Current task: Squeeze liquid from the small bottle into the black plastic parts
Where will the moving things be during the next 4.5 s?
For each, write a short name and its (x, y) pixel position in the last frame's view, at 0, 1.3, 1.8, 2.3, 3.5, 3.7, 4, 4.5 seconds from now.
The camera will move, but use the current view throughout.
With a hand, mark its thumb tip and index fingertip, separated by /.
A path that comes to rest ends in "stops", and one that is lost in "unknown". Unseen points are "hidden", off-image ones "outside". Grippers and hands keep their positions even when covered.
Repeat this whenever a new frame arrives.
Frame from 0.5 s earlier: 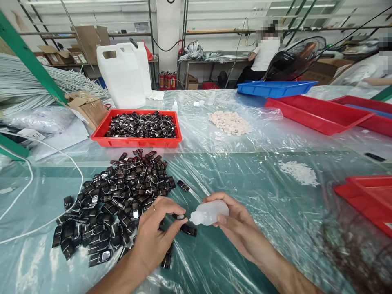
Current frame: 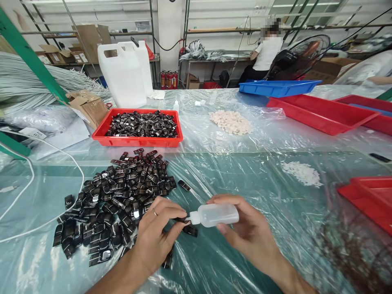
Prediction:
small translucent squeeze bottle: (216, 215) (219, 236) (222, 234) (230, 210) (199, 205) stops
black plastic shell: (183, 220) (186, 221) (187, 223) (187, 223) (183, 222) (179, 215) (172, 212) (179, 227)
tiny pale pink insert: hidden hidden hidden hidden hidden hidden (215, 159) (185, 232)
left hand: (186, 219)/(186, 216) (189, 220)/(188, 219) (189, 220)/(189, 220) (191, 223)/(187, 220) (187, 225)/(186, 219) (182, 219)/(181, 214) (174, 218)/(177, 216) (184, 229)/(191, 229)
right hand: (211, 226)/(213, 208) (224, 262)/(215, 238) (224, 247)/(218, 225) (224, 215)/(231, 201) unknown

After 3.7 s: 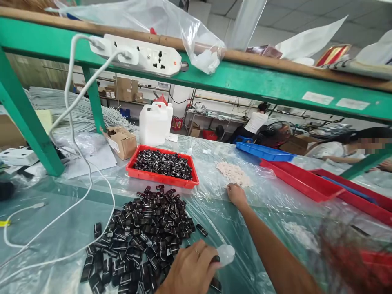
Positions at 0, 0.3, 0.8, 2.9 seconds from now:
black plastic shell: (215, 259) (213, 253) (223, 269) (216, 265)
tiny pale pink insert: hidden (242, 210) (236, 273) hidden
left hand: (219, 264)/(217, 258) (215, 260)/(220, 258) (226, 273)/(234, 273) (220, 271)/(221, 261)

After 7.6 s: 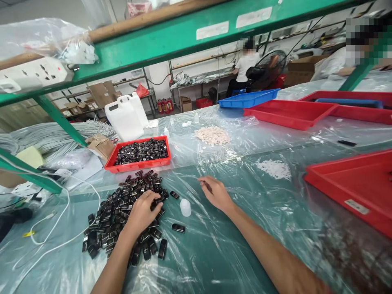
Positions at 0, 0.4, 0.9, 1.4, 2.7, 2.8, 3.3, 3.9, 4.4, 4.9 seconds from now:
small translucent squeeze bottle: (186, 207) (186, 207) (188, 209) (186, 207) (186, 210) (187, 210) (187, 214) (186, 213) (189, 200) (186, 206)
black plastic shell: (156, 203) (158, 210) (159, 209) (160, 205) (167, 206) (168, 206) (168, 206) (169, 206) (166, 206) (163, 206)
left hand: (161, 202)/(160, 198) (164, 217)/(161, 208) (163, 209)/(165, 208) (162, 206)/(165, 202) (164, 207)/(168, 204) (164, 208)/(169, 204) (165, 208)/(169, 204) (164, 208)/(170, 204) (169, 210)/(168, 200) (163, 209)/(166, 205)
right hand: (198, 182)/(197, 182) (195, 210)/(188, 207) (185, 215)/(186, 209) (186, 212)/(182, 201) (189, 214)/(181, 205) (189, 214)/(180, 205) (189, 217)/(180, 210) (189, 216)/(180, 208) (188, 197)/(189, 198) (184, 206)/(185, 203)

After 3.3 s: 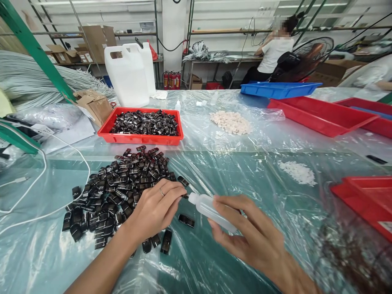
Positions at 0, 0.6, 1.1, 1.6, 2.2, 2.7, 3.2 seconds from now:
small translucent squeeze bottle: (215, 212) (215, 212) (215, 193) (210, 200) (211, 211) (215, 211) (214, 215)
left hand: (179, 197)/(186, 193) (178, 197)/(187, 193) (186, 202)/(185, 187) (178, 199)/(181, 194) stops
right hand: (215, 216)/(209, 207) (217, 216)/(211, 206) (220, 190)/(212, 189) (212, 202)/(207, 194) (213, 215)/(208, 204) (217, 214)/(212, 203) (216, 220)/(209, 212)

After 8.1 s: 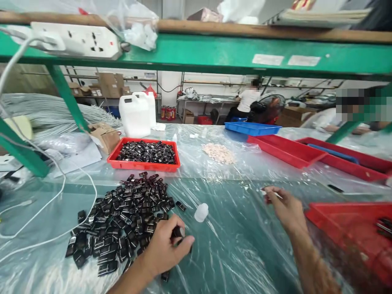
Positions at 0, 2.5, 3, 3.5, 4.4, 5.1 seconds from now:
right hand: (265, 181)/(264, 190) (228, 204)/(216, 201) (219, 183)/(219, 182) (219, 184)/(218, 181) (206, 196)/(206, 196) (201, 217)/(198, 209)

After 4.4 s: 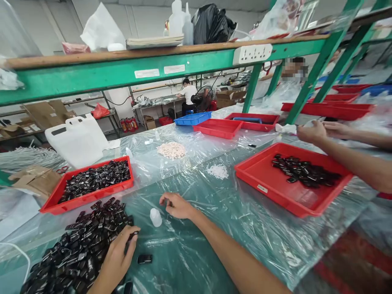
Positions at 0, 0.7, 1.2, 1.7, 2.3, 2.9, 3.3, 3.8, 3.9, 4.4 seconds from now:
small translucent squeeze bottle: (156, 217) (154, 224) (150, 232) (148, 230) (147, 233) (149, 234) (148, 238) (149, 236) (150, 233) (152, 220)
left hand: (135, 238)/(140, 231) (133, 245)/(136, 239) (128, 243)/(132, 236) (127, 243)/(130, 236) (124, 243)/(129, 236) (125, 245)/(129, 237) (126, 245)/(130, 238) (127, 245)/(131, 237) (127, 245)/(130, 237) (121, 243)/(134, 239)
right hand: (158, 206)/(160, 205) (151, 232)/(150, 224) (147, 243)/(140, 230) (151, 235)/(135, 218) (147, 240)/(141, 230) (151, 241)/(140, 230) (151, 244)/(136, 234) (150, 242)/(139, 231) (150, 240)/(143, 227) (150, 218)/(151, 217)

